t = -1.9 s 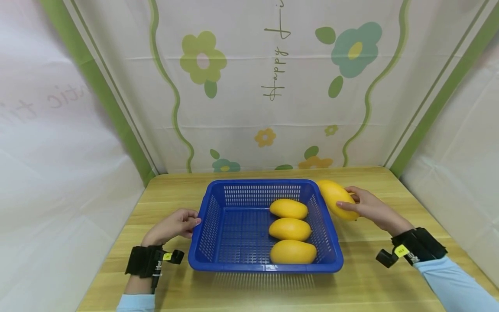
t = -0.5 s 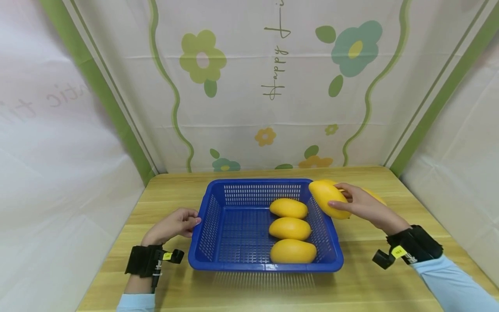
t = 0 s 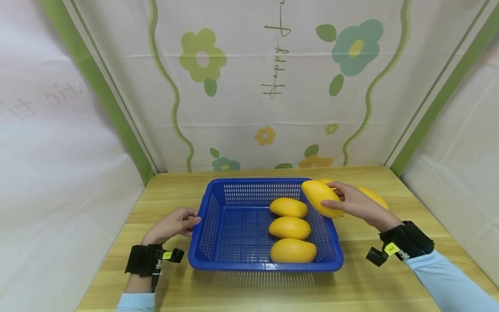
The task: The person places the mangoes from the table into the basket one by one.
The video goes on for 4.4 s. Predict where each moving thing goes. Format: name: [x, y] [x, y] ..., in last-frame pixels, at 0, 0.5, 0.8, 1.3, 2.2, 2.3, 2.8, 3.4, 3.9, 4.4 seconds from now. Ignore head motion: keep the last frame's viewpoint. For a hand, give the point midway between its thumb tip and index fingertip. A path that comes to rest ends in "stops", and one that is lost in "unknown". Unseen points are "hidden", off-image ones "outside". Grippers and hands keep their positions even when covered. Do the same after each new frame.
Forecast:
yellow mango: [322, 198] [307, 198] [300, 198] [296, 200] [284, 203] [283, 204] [278, 206] [269, 210] [264, 213] [260, 217]
right hand: [324, 195] [307, 194] [300, 195] [295, 197] [284, 202] [283, 203] [277, 205] [269, 210] [264, 211] [258, 217]

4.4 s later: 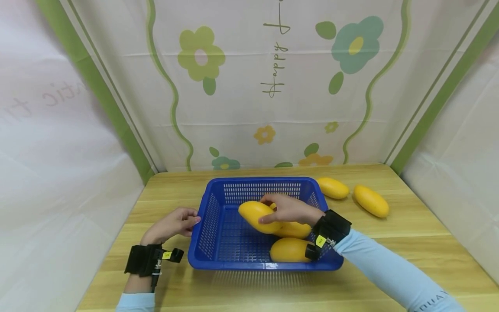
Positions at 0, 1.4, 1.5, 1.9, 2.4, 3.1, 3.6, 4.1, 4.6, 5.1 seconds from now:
yellow mango: [260, 217] [252, 234] [250, 234] [245, 241] [245, 245] [246, 249] stops
right hand: [258, 216] [249, 234] [248, 234] [242, 242] [243, 247] [243, 251] [244, 249] [249, 238] [262, 229] [279, 218]

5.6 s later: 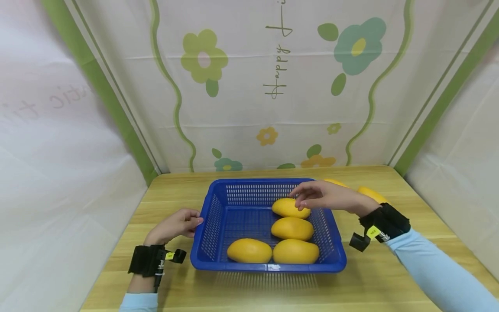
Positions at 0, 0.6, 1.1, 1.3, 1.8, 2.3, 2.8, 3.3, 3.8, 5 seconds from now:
right hand: [297, 202] [314, 189] [324, 187] [328, 184] [330, 182] [333, 180] [332, 181] [332, 184] [332, 183] [329, 189]

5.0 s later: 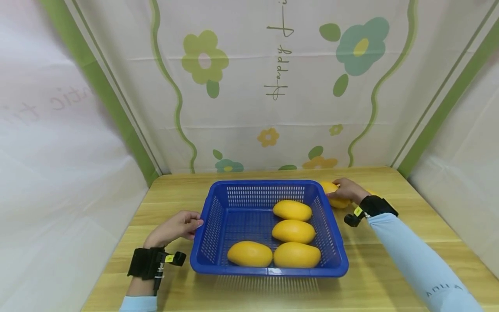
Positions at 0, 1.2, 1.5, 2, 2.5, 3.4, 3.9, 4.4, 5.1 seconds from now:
yellow mango: [335, 194] [340, 188] [340, 188] [337, 186] [329, 186] [319, 192] [309, 195] [303, 197] [292, 200]
right hand: [331, 191] [339, 184] [338, 184] [336, 182] [327, 181] [316, 187] [307, 191] [300, 193] [288, 196]

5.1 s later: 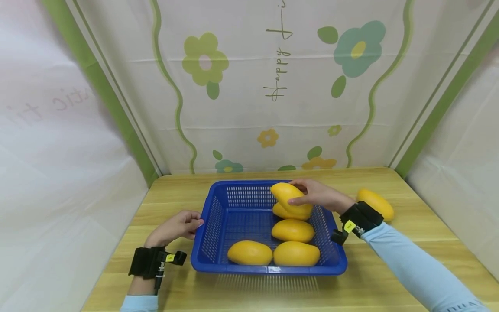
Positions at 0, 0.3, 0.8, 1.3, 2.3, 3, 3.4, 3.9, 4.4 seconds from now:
yellow mango: [291, 198] [288, 200] [283, 202] [280, 204] [270, 207] [264, 210] [262, 212] [258, 214] [255, 216]
right hand: [288, 196] [284, 197] [279, 200] [276, 201] [266, 205] [259, 207] [257, 210] [253, 213] [250, 215]

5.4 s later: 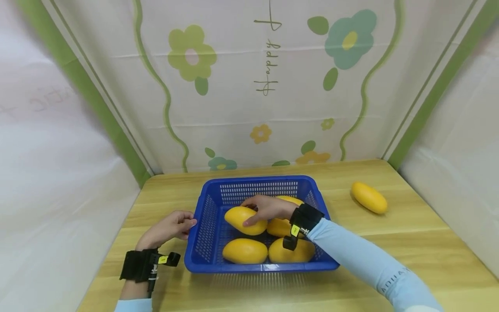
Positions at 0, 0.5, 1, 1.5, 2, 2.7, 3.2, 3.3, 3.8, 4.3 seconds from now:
right hand: [240, 220] [240, 222] [240, 224] [240, 225] [241, 226] [241, 228] [242, 224] [243, 222] [247, 212] [260, 203]

